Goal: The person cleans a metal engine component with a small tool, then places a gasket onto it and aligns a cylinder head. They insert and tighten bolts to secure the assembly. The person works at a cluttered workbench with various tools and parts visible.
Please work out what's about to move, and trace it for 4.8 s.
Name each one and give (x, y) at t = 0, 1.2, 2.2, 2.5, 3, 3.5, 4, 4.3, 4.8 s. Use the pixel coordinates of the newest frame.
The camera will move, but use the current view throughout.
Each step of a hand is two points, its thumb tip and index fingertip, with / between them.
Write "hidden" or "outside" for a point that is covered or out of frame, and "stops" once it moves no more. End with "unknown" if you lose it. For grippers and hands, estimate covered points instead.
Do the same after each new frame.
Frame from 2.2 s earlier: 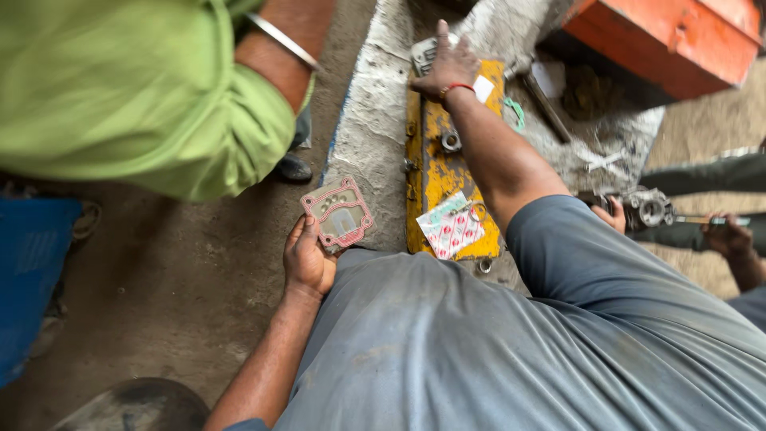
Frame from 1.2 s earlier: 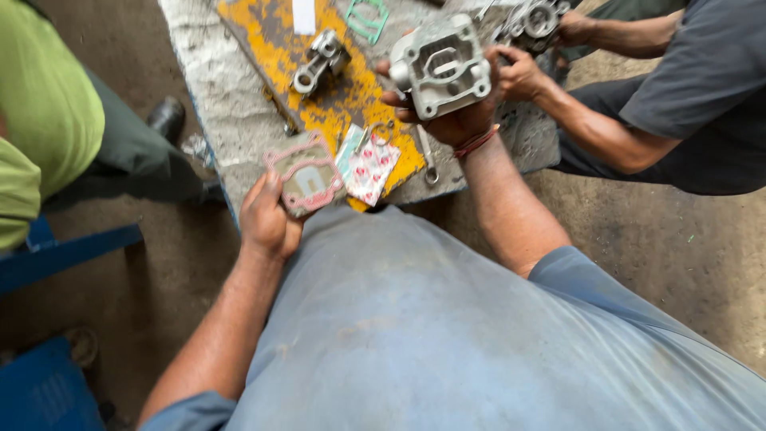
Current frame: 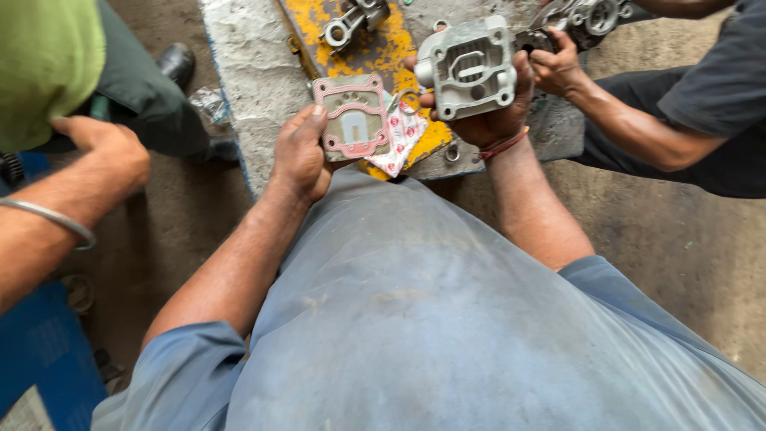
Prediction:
gasket plate with pink outline: (352, 117) (354, 121) (362, 128) (363, 126) (368, 122) (360, 157) hidden hidden hidden
finned aluminium cylinder head: (472, 68) (424, 58) (418, 55) (415, 52) (375, 74) (349, 113) (372, 129) (377, 138) (384, 142)
left hand: (320, 106)/(345, 100) (321, 106)/(344, 106) (332, 110)/(356, 113) (332, 110)/(355, 114) (337, 103)/(359, 109) (333, 102)/(361, 104) (337, 121)/(357, 116) (344, 129)/(360, 124) (344, 134)/(361, 128)
right hand: (531, 49)/(444, 31) (453, 68)/(443, 28) (442, 81)/(442, 18) (439, 79)/(438, 16) (396, 97)/(394, 58) (371, 134)/(357, 126) (420, 163)/(402, 150) (440, 129)/(405, 120) (420, 154)/(395, 119)

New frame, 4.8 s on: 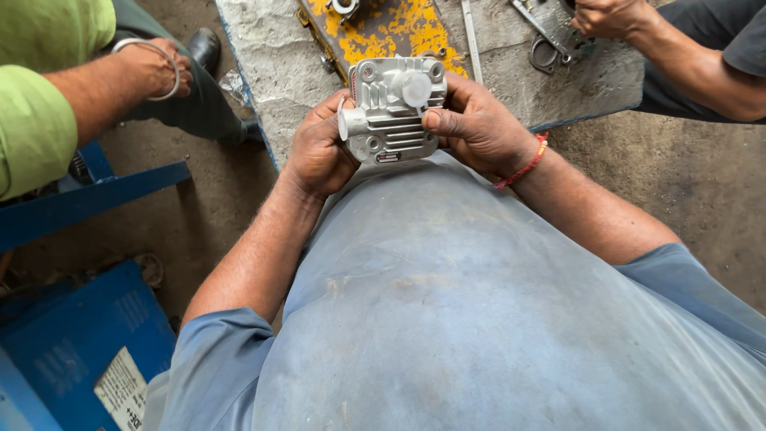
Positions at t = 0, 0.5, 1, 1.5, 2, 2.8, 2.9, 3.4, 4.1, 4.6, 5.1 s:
finned aluminium cylinder head: (395, 109) (370, 121) (341, 114) (353, 131) (365, 137) (367, 141) (368, 140) (363, 144) (366, 146) (366, 147) (371, 152)
steel bolt: hidden hidden hidden (425, 74) (390, 95) (390, 99) (391, 99) hidden hidden hidden (393, 110)
left hand: (354, 107)/(371, 99) (331, 117)/(358, 96) (309, 123)/(327, 95) (320, 142)/(333, 112) (326, 138)/(345, 120) (330, 136)/(352, 117) (331, 135)/(352, 118) (333, 149)/(346, 119) (329, 140)/(348, 118) (316, 134)/(350, 120) (321, 138)/(358, 123)
right hand: (431, 116)/(404, 84) (483, 34)/(488, 15) (409, 91)/(415, 77) (458, 68)/(451, 58) (406, 103)/(405, 94) (384, 112)/(394, 87) (386, 110)/(390, 68) (392, 100)/(368, 100) (403, 112)/(383, 109) (395, 106)/(379, 105) (401, 109)/(383, 110)

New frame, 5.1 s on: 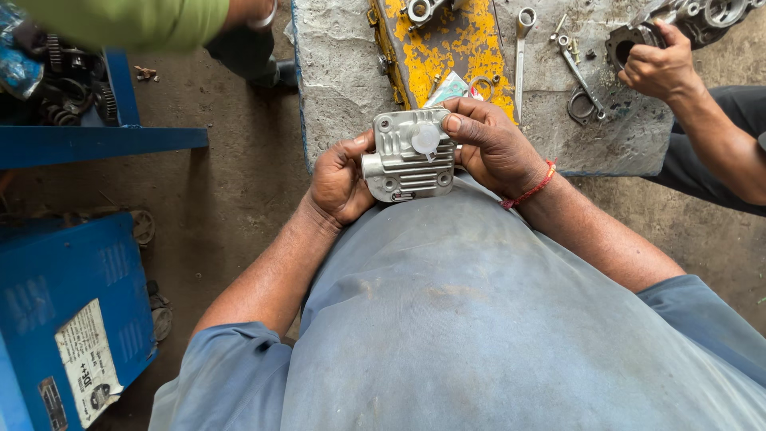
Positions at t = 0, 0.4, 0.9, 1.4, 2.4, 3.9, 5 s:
finned aluminium cylinder head: (412, 154) (419, 151) (421, 146) (438, 145) (412, 130) (419, 108) (407, 128)
steel bolt: (442, 117) hidden hidden hidden hidden (432, 62) (429, 91)
steel bolt: hidden hidden hidden hidden hidden (461, 103) (442, 139)
left hand: (365, 132)/(401, 123) (373, 143)/(406, 123) (398, 145)/(415, 121) (421, 149)/(427, 114) (396, 138)/(393, 106) (405, 115)/(404, 79) (401, 141)/(393, 103)
right hand: (454, 118)/(432, 116) (454, 112)/(431, 114) (459, 119)/(436, 111) (460, 122)/(447, 102) (559, 77)/(571, 61) (457, 120)/(454, 105) (494, 65)/(483, 58)

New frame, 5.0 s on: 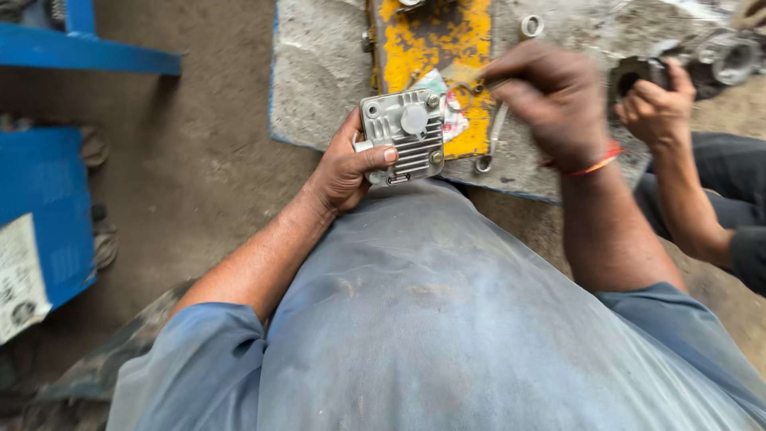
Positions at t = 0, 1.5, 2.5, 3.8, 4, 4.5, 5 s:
finned aluminium cylinder head: (402, 136) (392, 118) (415, 136) (377, 141) (370, 174) (416, 207) (424, 180)
steel bolt: (433, 102) (407, 68) (433, 99) (398, 119) (411, 125) (450, 143) hidden
steel bolt: (437, 157) (416, 129) (443, 153) (371, 176) hidden hidden hidden
steel bolt: (469, 81) (365, 95) (386, 113) hidden hidden hidden hidden
left hand: (392, 153)/(393, 104) (382, 137)/(389, 85) (403, 151)/(411, 107) (334, 145)/(382, 110) (323, 174)/(396, 135) (387, 195)/(461, 174) (387, 186)/(449, 153)
right hand: (508, 92)/(498, 83) (504, 132)/(524, 133) (537, 146)/(569, 124) (539, 184)/(555, 171) (551, 199)/(567, 191) (552, 201)/(565, 195) (528, 175)/(534, 158)

